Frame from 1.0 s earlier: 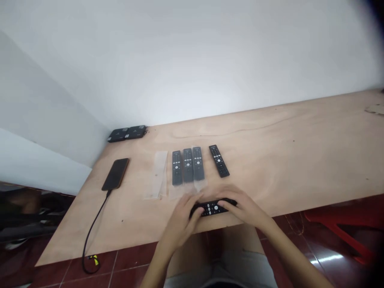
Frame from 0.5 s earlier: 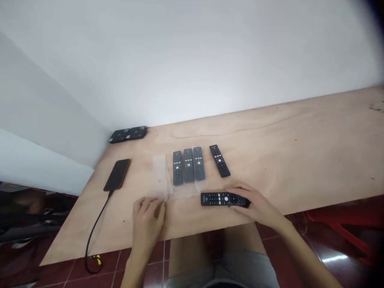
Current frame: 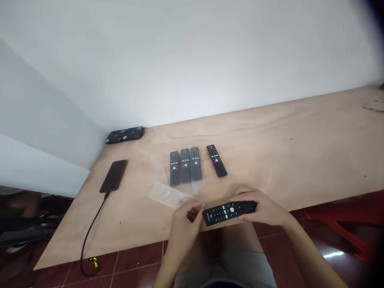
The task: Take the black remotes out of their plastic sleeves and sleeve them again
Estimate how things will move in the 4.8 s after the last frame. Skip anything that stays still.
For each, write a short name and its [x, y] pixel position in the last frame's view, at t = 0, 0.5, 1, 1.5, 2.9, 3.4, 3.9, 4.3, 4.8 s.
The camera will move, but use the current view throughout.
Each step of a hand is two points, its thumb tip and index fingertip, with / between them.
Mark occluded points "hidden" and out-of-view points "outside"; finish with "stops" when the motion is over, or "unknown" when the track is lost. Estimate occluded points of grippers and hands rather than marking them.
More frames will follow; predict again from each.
black remote control: [230, 211] [232, 207] [232, 204] [220, 204] [202, 213] [234, 205] [215, 183] [204, 162] [205, 163]
clear plastic sleeve: [173, 197] [179, 192] [176, 199] [174, 207] [205, 212] [236, 206] [217, 188] [204, 166] [206, 169]
left hand: [201, 208]/[204, 206] [203, 208]/[206, 204] [205, 213]/[209, 204] [209, 213]/[209, 201] [221, 218]/[224, 206] [218, 205]/[227, 202] [200, 197]/[204, 191] [201, 199]/[204, 195] [206, 204]/[211, 189]
right hand: [239, 221]/[229, 203] [239, 217]/[230, 201] [236, 213]/[228, 198] [226, 213]/[218, 197] [229, 200]/[224, 195] [254, 218]/[242, 212] [229, 204]/[218, 190] [211, 178]/[206, 170] [217, 198]/[207, 191]

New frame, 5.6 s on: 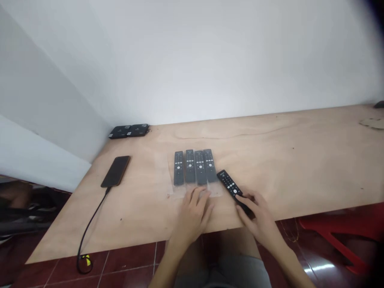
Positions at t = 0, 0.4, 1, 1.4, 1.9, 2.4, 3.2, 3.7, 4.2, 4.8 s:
black remote control: [235, 193] [230, 214] [198, 209] [203, 212] [205, 211] [205, 211] [206, 209] [221, 203] [225, 215] [224, 211]
clear plastic sleeve: [164, 174] [164, 174] [164, 174] [164, 174] [164, 174] [164, 174] [164, 174] [161, 176] [174, 198] [178, 197]
left hand: [209, 205]/[211, 194] [218, 223]/[223, 211] [190, 202]/[193, 205] [202, 208]/[198, 210] [200, 220]/[200, 205] [183, 221]/[183, 205] [200, 218]/[204, 204] [167, 202]/[168, 201] [198, 213]/[200, 213] [199, 218]/[203, 209]
right hand: [240, 207]/[236, 197] [246, 222]/[236, 219] [211, 215]/[205, 200] [212, 219]/[206, 202] [212, 218]/[207, 202] [213, 216]/[208, 201] [214, 215]/[207, 202] [228, 211]/[222, 192] [231, 226]/[222, 210] [231, 220]/[220, 205]

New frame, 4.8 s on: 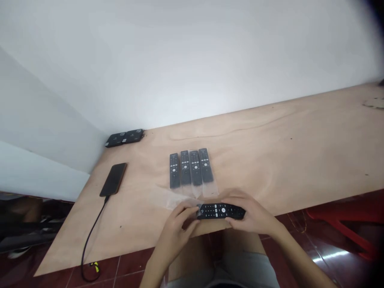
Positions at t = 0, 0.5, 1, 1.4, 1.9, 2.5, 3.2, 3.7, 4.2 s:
black remote control: [221, 211] [219, 210] [213, 209] [213, 209] [210, 211] [185, 216] [217, 207] [250, 203] [229, 179]
clear plastic sleeve: [174, 201] [168, 206] [165, 208] [165, 212] [164, 222] [180, 216] [217, 207] [250, 203] [230, 182]
left hand: [197, 219]/[200, 210] [196, 219]/[200, 206] [203, 218]/[203, 203] [194, 218]/[196, 202] [204, 221]/[205, 201] [207, 215]/[213, 200] [200, 218]/[204, 209] [185, 209]/[188, 201] [185, 207]/[189, 202]
right hand: [228, 219]/[217, 205] [226, 217]/[216, 204] [223, 217]/[210, 203] [222, 216]/[212, 205] [217, 218]/[206, 202] [215, 205]/[208, 194] [241, 203]/[233, 191] [271, 212]/[260, 202] [231, 196]/[230, 181]

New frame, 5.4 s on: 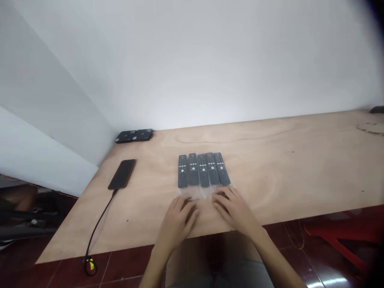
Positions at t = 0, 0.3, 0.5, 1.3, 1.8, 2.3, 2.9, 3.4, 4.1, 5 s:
black remote control: [182, 171] [182, 171] [182, 171] [182, 171] [183, 196] [181, 204] [184, 207] [188, 208] [192, 210] [239, 206]
clear plastic sleeve: [183, 176] [183, 176] [183, 176] [183, 176] [187, 201] [188, 206] [191, 206] [196, 207] [194, 210] [184, 205]
left hand: [194, 211]/[198, 205] [194, 210]/[197, 203] [193, 208]/[196, 203] [191, 205]/[193, 199] [211, 234]/[216, 224] [188, 212]/[199, 202] [194, 212]/[200, 201] [196, 214]/[202, 204] [200, 216]/[208, 206] [169, 209]/[182, 205]
right hand: [217, 203]/[212, 200] [217, 203]/[212, 201] [218, 203]/[213, 200] [217, 205]/[212, 198] [219, 200]/[214, 198] [223, 209]/[223, 215] [220, 206]/[219, 209] [223, 205]/[216, 210] [211, 207]/[211, 210] [257, 201]/[251, 197]

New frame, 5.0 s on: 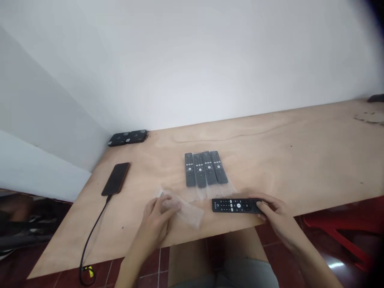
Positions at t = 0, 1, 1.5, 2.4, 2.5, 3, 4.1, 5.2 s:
black remote control: [237, 206] [182, 197] [177, 184] [177, 175] stops
black remote control: [190, 170] [190, 170] [190, 170] [191, 181] [196, 189] [209, 209] [194, 215] [201, 219]
clear plastic sleeve: [181, 208] [161, 176] [160, 187] [159, 184] stops
clear plastic sleeve: [190, 175] [190, 175] [190, 175] [192, 184] [197, 192] [211, 210] [200, 212] [203, 218]
left hand: [165, 213]/[179, 208] [171, 193]/[173, 178] [170, 180]/[168, 166] [181, 192]/[183, 186] [181, 191]/[183, 184] [184, 193]/[187, 188] [195, 221]/[199, 209] [196, 227]/[203, 214]
right hand: [255, 200]/[250, 196] [188, 207]/[185, 205] [180, 217]/[176, 199] [193, 209]/[190, 194] [200, 213]/[197, 205] [231, 227]/[222, 224] [228, 206]/[226, 209] [217, 208]/[219, 222]

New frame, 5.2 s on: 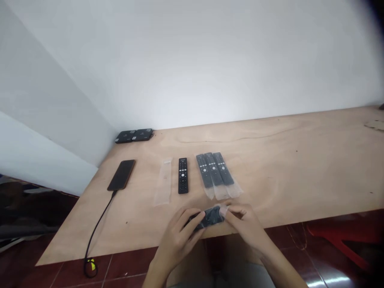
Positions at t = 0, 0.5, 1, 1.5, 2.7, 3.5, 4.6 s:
black remote control: [204, 219] [202, 218] [207, 217] [236, 212] [205, 203] [195, 184] [192, 173]
clear plastic sleeve: [206, 218] [206, 217] [207, 217] [197, 218] [165, 177] [165, 180] [163, 178]
left hand: [199, 227]/[206, 214] [199, 225]/[206, 214] [200, 226]/[206, 213] [187, 225]/[190, 217] [159, 172]/[163, 176] [177, 173]/[174, 160] [191, 194]/[194, 185]
right hand: [221, 209]/[222, 223] [222, 218]/[220, 215] [223, 213]/[221, 217] [257, 205]/[254, 198] [218, 210]/[215, 214] [195, 203]/[191, 192] [202, 201]/[198, 188]

